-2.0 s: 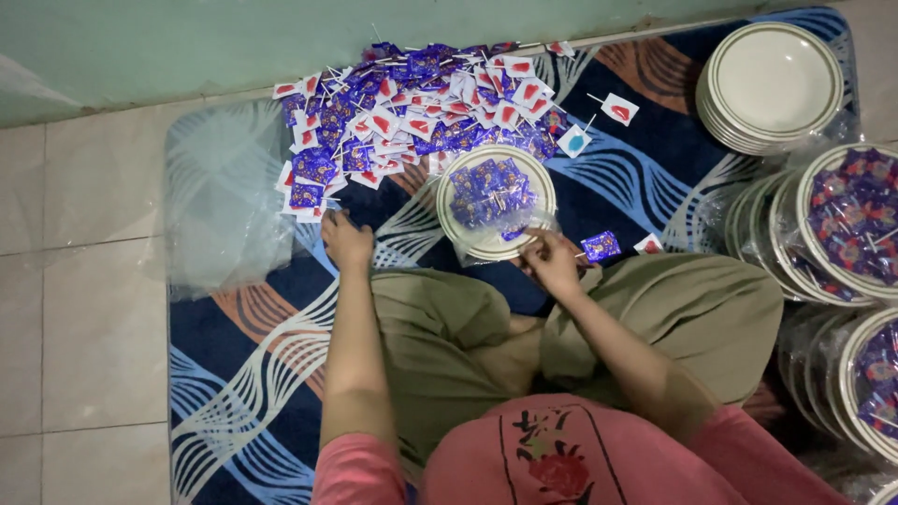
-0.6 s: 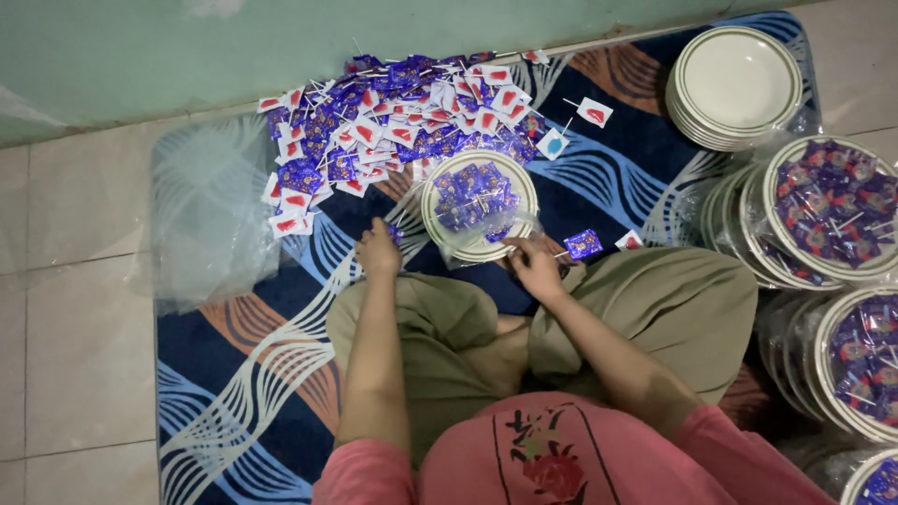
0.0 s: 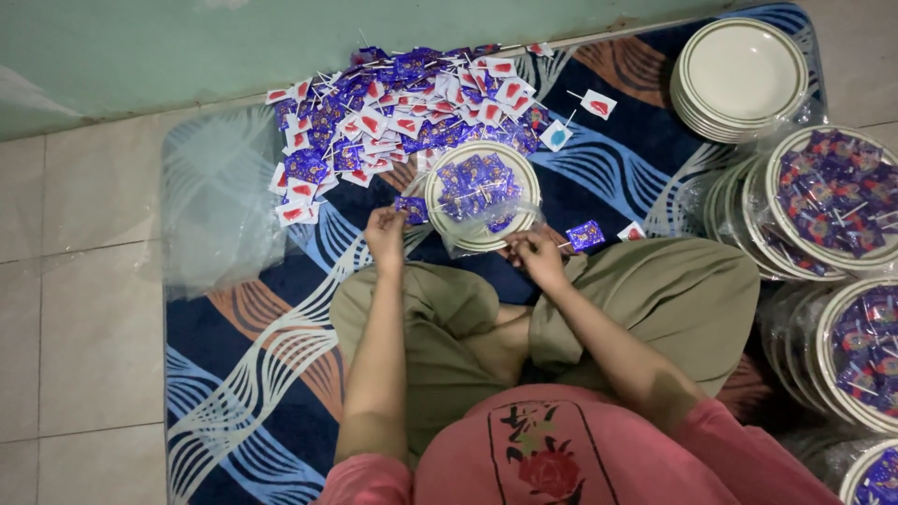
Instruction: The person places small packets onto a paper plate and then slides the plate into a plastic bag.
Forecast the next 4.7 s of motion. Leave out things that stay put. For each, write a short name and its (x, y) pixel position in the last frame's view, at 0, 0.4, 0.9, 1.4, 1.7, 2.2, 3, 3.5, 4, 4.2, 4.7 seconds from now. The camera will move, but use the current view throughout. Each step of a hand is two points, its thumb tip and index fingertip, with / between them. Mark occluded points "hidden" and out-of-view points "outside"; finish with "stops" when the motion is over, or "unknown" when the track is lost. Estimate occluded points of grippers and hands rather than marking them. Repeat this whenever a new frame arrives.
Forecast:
purple and white lollipop packet: (410, 210) (465, 244) (470, 247) (500, 242) (488, 230) (494, 223) hidden hidden hidden hidden hidden
purple and white lollipop packet: (293, 213) (293, 213) (293, 213) (293, 213) (293, 213) (293, 207) (340, 208) (457, 241) (495, 232) (495, 236) (497, 224)
left hand: (404, 211)/(397, 210) (453, 243)/(451, 236) (457, 248)/(455, 240) (428, 222)/(426, 218) (388, 219)/(389, 216) (320, 225)/(300, 209) (339, 216)/(342, 206) (454, 243)/(450, 228) (431, 225)/(431, 224) (411, 222)/(413, 221) (382, 226)/(372, 219)
right hand: (514, 243)/(506, 239) (504, 252)/(494, 236) (491, 261)/(494, 252) (524, 255)/(520, 248) (505, 238)/(509, 238) (504, 233)/(513, 240) (501, 245)/(502, 227) (496, 249)/(494, 226) (533, 232)/(532, 229) (531, 237)/(530, 233) (513, 235)/(520, 216)

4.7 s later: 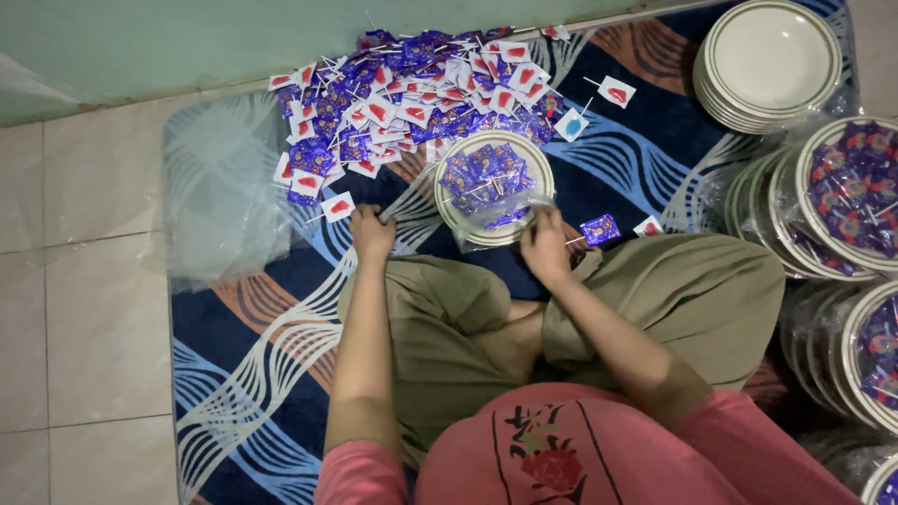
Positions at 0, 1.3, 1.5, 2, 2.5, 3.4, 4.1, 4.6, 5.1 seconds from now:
purple and white lollipop packet: (338, 208) (481, 224) (506, 235) (506, 221) hidden hidden hidden hidden hidden
left hand: (389, 218)/(378, 211) (469, 227)/(463, 219) (464, 229)/(464, 227) (520, 262)/(518, 229) (450, 251)/(448, 228) (460, 242)/(459, 235) (466, 236)/(457, 228) (464, 240)/(457, 232) (450, 197)/(449, 196)
right hand: (525, 229)/(532, 209) (509, 237)/(498, 224) (532, 228)/(529, 229) (544, 225)/(536, 217) (550, 217)/(544, 197) (557, 217)/(557, 212) (546, 215)/(548, 209) (557, 220)/(558, 213) (564, 215)/(557, 208)

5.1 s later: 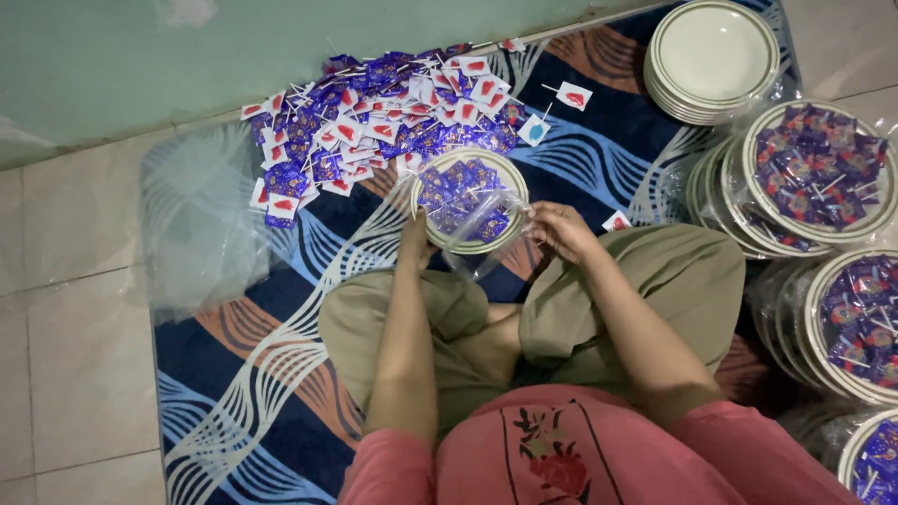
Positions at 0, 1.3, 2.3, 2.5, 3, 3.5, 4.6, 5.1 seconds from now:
cream plate with green rim lines: (470, 199) (398, 171) (393, 172) (379, 171) (367, 175) (382, 173) (395, 154) (396, 151)
clear plastic bag: (470, 210) (424, 183) (419, 183) (408, 178) (395, 182) (408, 182) (433, 164) (430, 161)
left hand: (420, 208)/(421, 207) (353, 210)/(349, 207) (347, 208)/(342, 206) (338, 212)/(333, 211) (327, 216)/(323, 217) (344, 215)/(338, 213) (361, 205)/(352, 199) (364, 203)/(353, 195)
right hand: (531, 217)/(524, 210) (530, 190)/(534, 190) (521, 189)/(539, 203) (529, 194)/(541, 204) (504, 183)/(499, 178) (518, 186)/(520, 185) (480, 228)/(484, 221) (472, 232)/(476, 233)

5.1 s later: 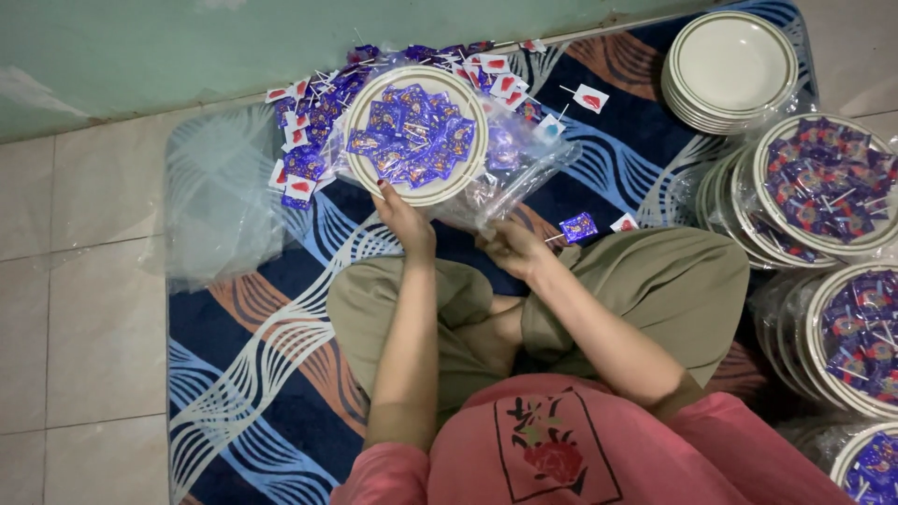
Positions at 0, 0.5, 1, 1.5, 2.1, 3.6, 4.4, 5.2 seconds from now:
cream plate with green rim lines: (415, 135) (399, 140) (398, 150) (388, 148) (384, 149) (399, 147) (380, 152) (371, 153)
clear plastic bag: (448, 147) (435, 154) (429, 156) (420, 152) (418, 156) (434, 169) (419, 166) (410, 165)
left hand: (381, 182)/(371, 175) (367, 198)/(357, 196) (372, 203)/(364, 203) (361, 197)/(353, 199) (356, 196)/(350, 206) (359, 198)/(353, 195) (346, 199)/(341, 198) (339, 199)/(336, 201)
right hand: (483, 220)/(486, 221) (501, 235)/(510, 238) (487, 222)/(498, 208) (479, 226)/(497, 215) (484, 225)/(504, 205) (497, 225)/(499, 216) (514, 207)/(525, 199) (495, 234)/(514, 204)

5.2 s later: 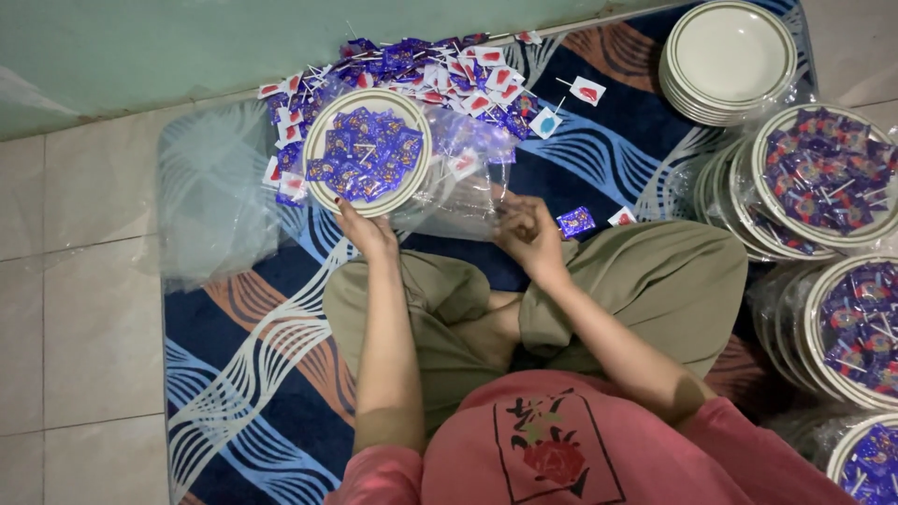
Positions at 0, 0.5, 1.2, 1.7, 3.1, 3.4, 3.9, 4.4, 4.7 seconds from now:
cream plate with green rim lines: (368, 151) (386, 152) (387, 151) (386, 155) (514, 166) (521, 166) (552, 165) (624, 148) (626, 154)
clear plastic bag: (407, 164) (424, 176) (427, 184) (427, 195) (511, 162) (522, 162) (553, 161) (625, 146) (627, 151)
left hand: (336, 199)/(333, 201) (350, 205)/(344, 204) (344, 198)/(341, 195) (338, 194)/(336, 192) (499, 242)/(451, 168) (485, 229)/(474, 209) (494, 168)/(489, 157) (579, 172)/(562, 155) (585, 174)/(570, 158)
right hand: (494, 233)/(513, 203) (486, 192)/(489, 187) (506, 187)/(512, 164) (547, 202)/(556, 224) (567, 130)/(564, 135) (586, 129)/(578, 135) (605, 123)/(607, 122) (674, 136)/(690, 101) (669, 148)/(678, 119)

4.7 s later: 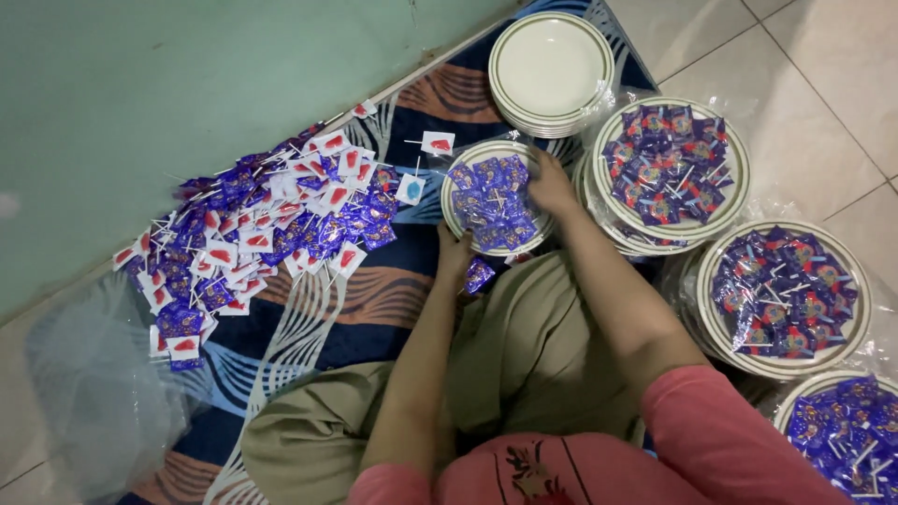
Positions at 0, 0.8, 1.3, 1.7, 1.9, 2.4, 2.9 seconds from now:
white and red lollipop packet: (516, 258) (516, 258) (480, 257) (429, 256) (408, 248) (379, 224) hidden
left hand: (469, 230)/(451, 216) (509, 283)/(518, 274) (488, 294)/(493, 265) (447, 287)/(444, 258) (426, 279)/(422, 251) (400, 253)/(392, 224) (387, 201)/(371, 180)
right hand: (533, 183)/(532, 149) (539, 172)/(537, 148) (544, 178)/(542, 153) (543, 179)/(541, 155) (540, 178)/(540, 153) (532, 175)/(535, 150) (543, 147)/(565, 114)

